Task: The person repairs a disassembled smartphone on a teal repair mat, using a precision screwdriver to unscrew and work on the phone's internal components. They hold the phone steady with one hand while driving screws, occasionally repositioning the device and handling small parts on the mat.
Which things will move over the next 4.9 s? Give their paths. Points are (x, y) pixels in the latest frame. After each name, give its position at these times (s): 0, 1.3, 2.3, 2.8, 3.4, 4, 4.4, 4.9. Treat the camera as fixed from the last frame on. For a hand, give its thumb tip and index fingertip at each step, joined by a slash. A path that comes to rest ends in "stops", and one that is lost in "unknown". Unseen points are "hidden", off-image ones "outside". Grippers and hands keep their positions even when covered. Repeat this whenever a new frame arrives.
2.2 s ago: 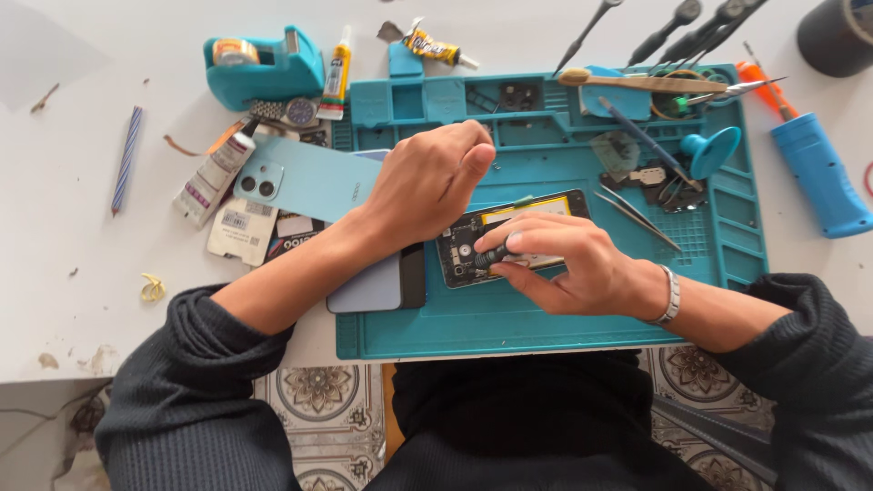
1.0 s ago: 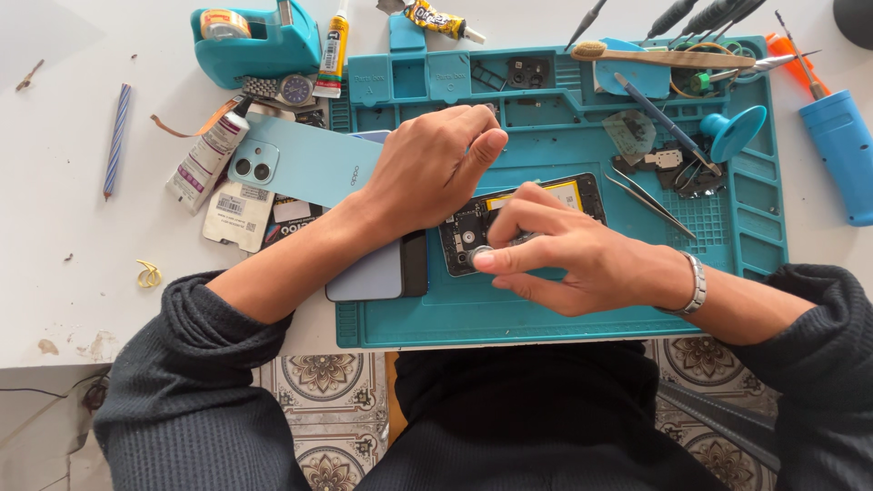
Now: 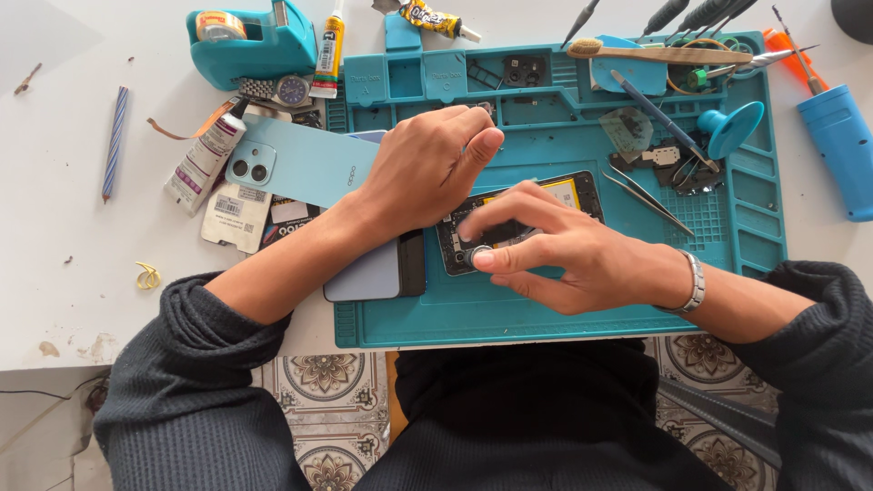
dark grey precision screwdriver: (477, 255) (481, 265) (473, 262) (490, 238) (606, 111) (584, 127) (603, 130) (606, 131)
left hand: (498, 132)/(468, 153) (500, 125)/(479, 143) (497, 159)/(501, 142) (501, 162)/(500, 145) (527, 196)/(518, 169) (524, 197)/(516, 188) (518, 199)/(516, 191) (517, 199)/(514, 190)
right hand: (501, 284)/(481, 266) (478, 290)/(462, 277) (486, 280)/(470, 268) (487, 264)/(496, 233) (594, 126)/(659, 79) (576, 144)/(630, 86) (589, 165)/(605, 104) (590, 166)/(595, 110)

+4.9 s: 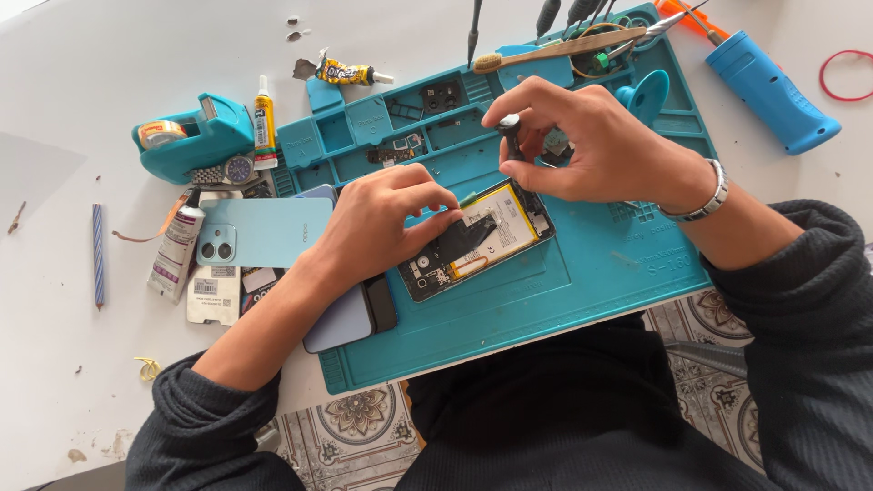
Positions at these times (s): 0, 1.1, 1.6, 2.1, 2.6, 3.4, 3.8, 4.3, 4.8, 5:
dark grey precision screwdriver: (511, 139) (559, 180) (550, 179) (545, 189) (546, 193) (549, 180) (539, 172) (558, 188) (565, 180) (568, 178)
right hand: (509, 173)/(494, 124) (514, 195)/(547, 181) (527, 206)/(525, 178) (538, 220)/(516, 183) (551, 220)/(516, 174) (547, 210)/(521, 148) (538, 200)/(541, 152) (554, 194)/(572, 150) (555, 197)/(594, 135) (556, 195)/(598, 148)

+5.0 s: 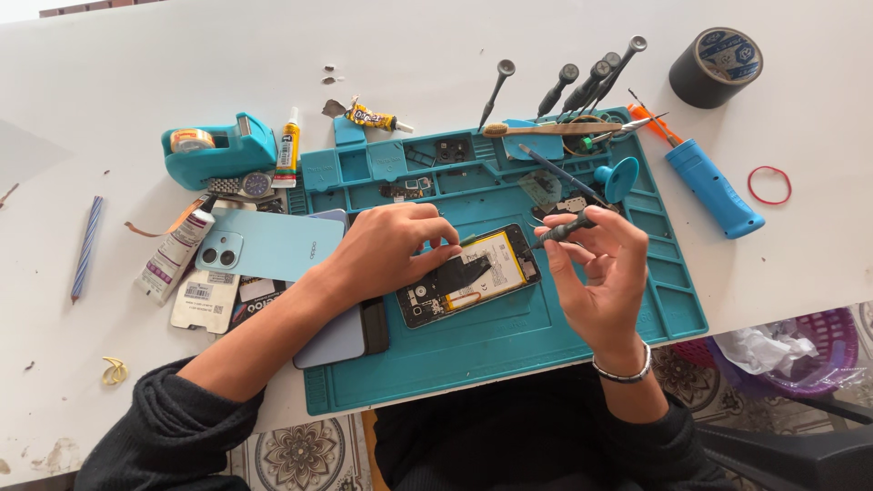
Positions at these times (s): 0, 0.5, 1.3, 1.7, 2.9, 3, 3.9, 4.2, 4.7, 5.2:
dark grey precision screwdriver: (562, 230) (549, 236) (550, 237) (548, 236) (556, 229) (556, 229) (549, 229) (551, 229) (550, 230) (541, 231)
right hand: (550, 244)/(589, 208) (540, 249)/(575, 212) (539, 250)/(572, 216) (540, 250)/(569, 216) (548, 240)/(580, 209) (547, 240)/(579, 210) (541, 244)/(577, 218) (543, 241)/(578, 211) (541, 243)/(576, 214) (541, 244)/(567, 212)

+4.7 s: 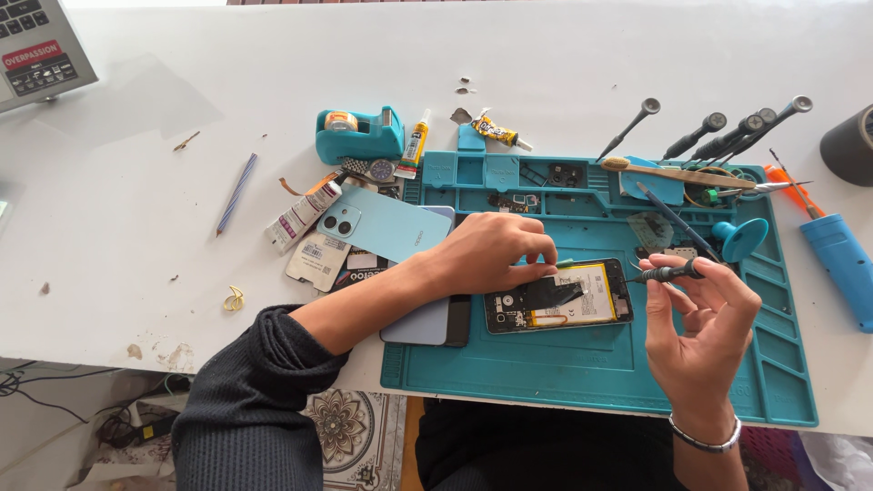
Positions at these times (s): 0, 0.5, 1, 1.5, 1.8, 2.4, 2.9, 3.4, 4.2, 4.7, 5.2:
dark grey precision screwdriver: (664, 273) (653, 272) (655, 272) (655, 277) (657, 278) (622, 296) (615, 297) (613, 296) (612, 296) (664, 286) (663, 288)
right hand: (650, 284)/(700, 263) (649, 286)/(688, 259) (650, 288)/(688, 262) (655, 306)/(688, 266) (654, 293)/(685, 267) (630, 316)/(677, 310) (626, 313)/(673, 303) (625, 312)/(668, 302) (625, 310)/(669, 300) (672, 294)/(719, 290) (671, 293)/(704, 285)

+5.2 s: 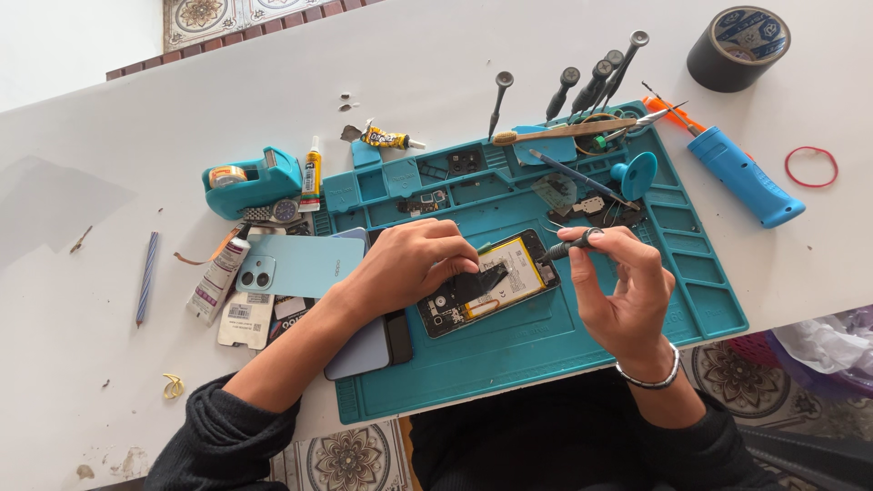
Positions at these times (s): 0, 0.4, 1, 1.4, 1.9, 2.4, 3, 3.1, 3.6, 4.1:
dark grey precision screwdriver: (563, 248) (562, 252) (554, 271) (554, 273) (551, 276) (551, 276) (549, 274) (549, 274) (548, 275) (565, 261)
left hand: (478, 268)/(472, 264) (479, 272)/(474, 263) (502, 299)/(500, 285) (502, 296)/(493, 284) (499, 300)/(494, 286) (499, 297)/(494, 284) (498, 294)/(490, 280) (499, 293)/(488, 279) (500, 295)/(489, 283) (506, 313)/(494, 275)
right hand: (574, 250)/(595, 236) (575, 253)/(600, 236) (575, 275)/(612, 263) (577, 274)/(618, 263) (574, 280)/(612, 270) (573, 280)/(611, 271) (572, 279)/(608, 273) (572, 279)/(608, 275) (569, 279)/(608, 275) (579, 262)/(615, 254)

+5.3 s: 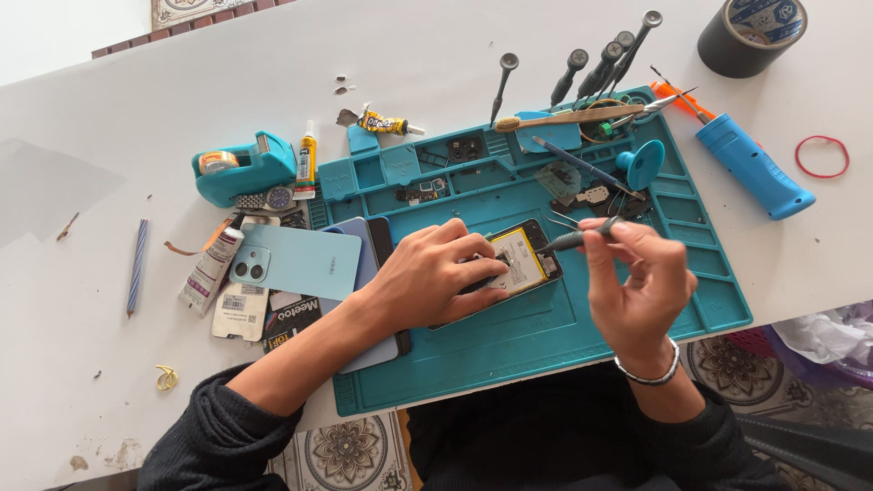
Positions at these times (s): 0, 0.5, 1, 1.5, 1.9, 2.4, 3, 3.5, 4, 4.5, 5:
dark grey precision screwdriver: (572, 240) (569, 251) (555, 260) (556, 260) (551, 260) (539, 265) (542, 269) (539, 272) (541, 273) (564, 245) (565, 240)
left hand: (506, 296)/(499, 273) (504, 298)/(500, 269) (500, 293)/(493, 274) (502, 290)/(486, 273) (504, 290)/(487, 273) (501, 291)/(486, 274) (500, 292)/(485, 273) (501, 286)/(483, 270) (501, 290)/(485, 272) (505, 285)/(487, 276) (504, 290)/(485, 283)
right hand: (587, 235)/(616, 230) (593, 242)/(631, 237) (580, 252)/(622, 249) (582, 250)/(625, 249) (575, 256)/(620, 245) (549, 277)/(587, 241) (551, 278)/(580, 244) (546, 284)/(577, 249) (546, 287)/(582, 255) (566, 254)/(602, 227) (567, 247)/(599, 224)

